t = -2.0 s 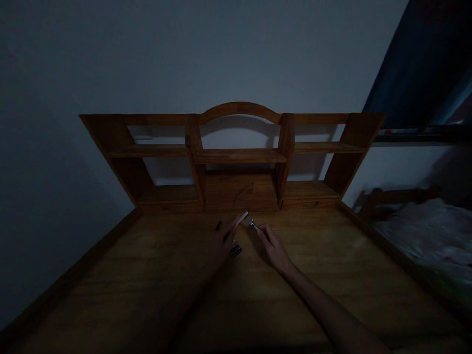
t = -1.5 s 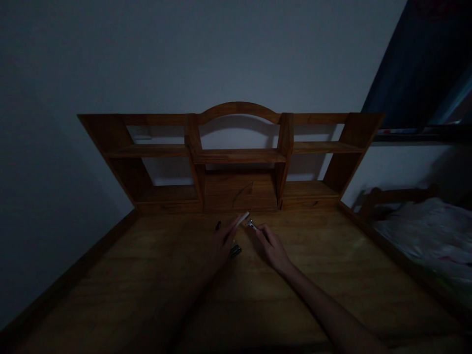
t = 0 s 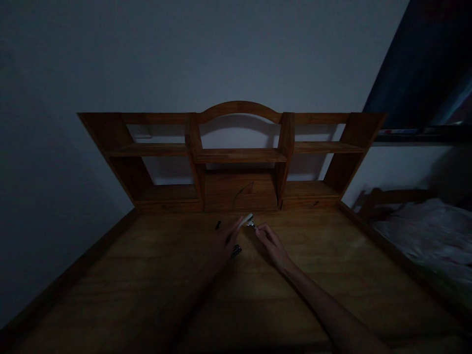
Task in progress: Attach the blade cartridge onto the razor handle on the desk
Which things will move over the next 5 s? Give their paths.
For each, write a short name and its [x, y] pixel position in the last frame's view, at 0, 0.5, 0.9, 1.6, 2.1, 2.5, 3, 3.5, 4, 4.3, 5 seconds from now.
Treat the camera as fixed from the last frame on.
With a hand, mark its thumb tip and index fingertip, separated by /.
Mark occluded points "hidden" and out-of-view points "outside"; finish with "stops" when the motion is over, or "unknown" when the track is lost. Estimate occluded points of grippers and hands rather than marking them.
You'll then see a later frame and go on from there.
silver and black razor handle: [255, 227] [256, 227] [260, 230] [263, 233] [264, 234] [264, 234] [266, 235] [266, 235] [267, 233] [266, 233] [263, 235]
right hand: [260, 231]/[257, 235] [260, 231]/[259, 236] [263, 227]/[261, 233] [263, 228]/[261, 233] [263, 227]/[260, 234] [263, 228]/[261, 237] [265, 226]/[264, 238] [265, 225]/[267, 241] [267, 224]/[268, 240] [266, 223]/[267, 240] [262, 226]/[258, 233]

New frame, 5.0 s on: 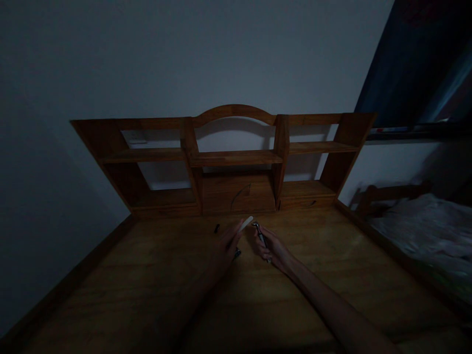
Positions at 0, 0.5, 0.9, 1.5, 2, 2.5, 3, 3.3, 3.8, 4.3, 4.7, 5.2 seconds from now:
silver and black razor handle: [261, 237] [264, 236] [265, 237] [265, 237] [266, 238] [267, 238] [268, 240] [269, 240] [268, 242] [260, 251] stops
white toothbrush with dark bristles: [242, 228] [242, 227] [242, 228] [242, 228] [245, 231] [248, 233] [248, 236] [248, 237] [240, 231] [242, 240] stops
left hand: [239, 236]/[242, 222] [239, 235]/[242, 222] [239, 236]/[243, 222] [240, 236]/[244, 222] [243, 238]/[247, 225] [249, 241]/[249, 229] [247, 243]/[248, 230] [246, 244]/[248, 230] [245, 240]/[247, 234] [252, 246]/[252, 250] stops
right hand: [260, 228]/[256, 235] [263, 227]/[260, 234] [264, 227]/[263, 238] [264, 229]/[261, 235] [266, 225]/[263, 237] [259, 238]/[268, 246] [257, 242]/[268, 248] [262, 240]/[271, 248] [262, 242]/[268, 250] [253, 253]/[260, 260] stops

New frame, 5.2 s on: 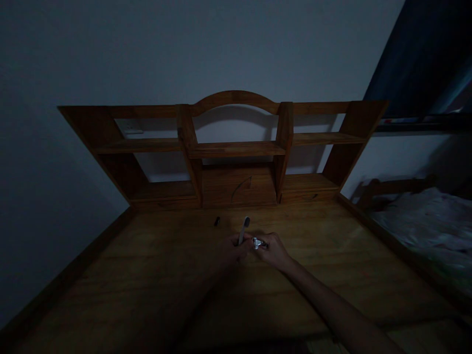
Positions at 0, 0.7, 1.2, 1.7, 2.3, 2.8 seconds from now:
silver and black razor handle: [260, 244] [261, 244] [263, 238] [267, 233] stops
left hand: [252, 240]/[252, 243] [254, 240]/[252, 244] [241, 228]/[251, 231] unknown
right hand: [256, 247]/[259, 252] [256, 246]/[258, 251] [259, 240]/[261, 246] [260, 234]/[265, 243] [260, 234]/[266, 242] [270, 215]/[266, 236]

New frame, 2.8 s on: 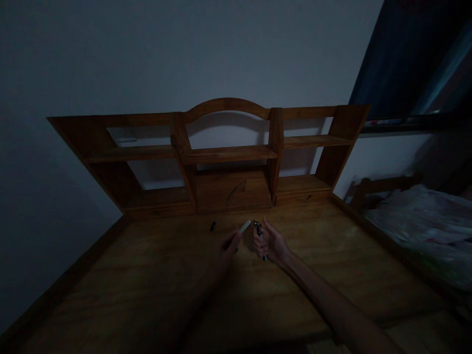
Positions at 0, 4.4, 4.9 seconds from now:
right hand: [265, 218]/[261, 239] [259, 239]/[254, 247] [258, 244]/[250, 243]

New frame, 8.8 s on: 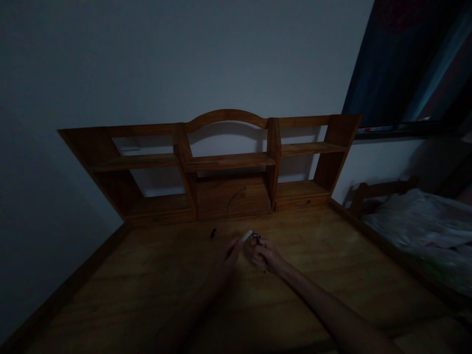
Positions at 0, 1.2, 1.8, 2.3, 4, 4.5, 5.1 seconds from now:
silver and black razor handle: [260, 245] [265, 243] [277, 233] [281, 232] [276, 236] [260, 237] [257, 235]
white toothbrush with dark bristles: [242, 241] [232, 238] [230, 245] [214, 255] stops
dark razor blade cartridge: hidden [230, 256] [230, 256] [230, 256] [239, 249] [243, 232] [247, 235]
left hand: [243, 244]/[246, 248] [234, 236]/[233, 238] [231, 239]/[232, 239] [220, 238]/[221, 236] [237, 250]/[235, 248] [245, 239]/[245, 241] [245, 242]/[248, 244]
right hand: [252, 251]/[256, 252] [261, 234]/[269, 241] [274, 224]/[281, 232] [278, 222]/[285, 230] [271, 226]/[279, 234] [252, 237]/[255, 235] [252, 239]/[250, 241]

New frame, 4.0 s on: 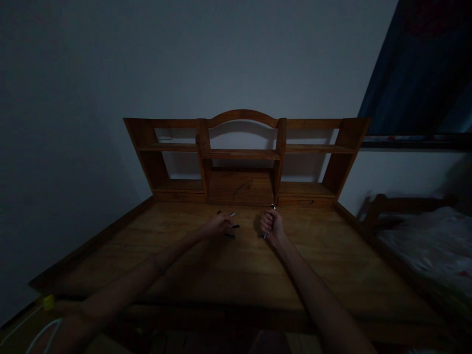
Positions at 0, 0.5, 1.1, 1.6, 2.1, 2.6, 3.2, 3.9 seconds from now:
silver and black razor handle: [269, 220] [255, 217] [251, 215] [244, 219] [249, 222] stops
dark razor blade cartridge: [236, 226] [241, 211] stops
left hand: [234, 227]/[232, 225] [241, 216]/[242, 220] [241, 219]/[244, 222] [240, 219]/[241, 218] [239, 220]/[242, 215] stops
right hand: [266, 211]/[272, 220] [247, 215]/[251, 216] [246, 216]/[245, 219] [245, 220]/[243, 226] [244, 227]/[243, 224] stops

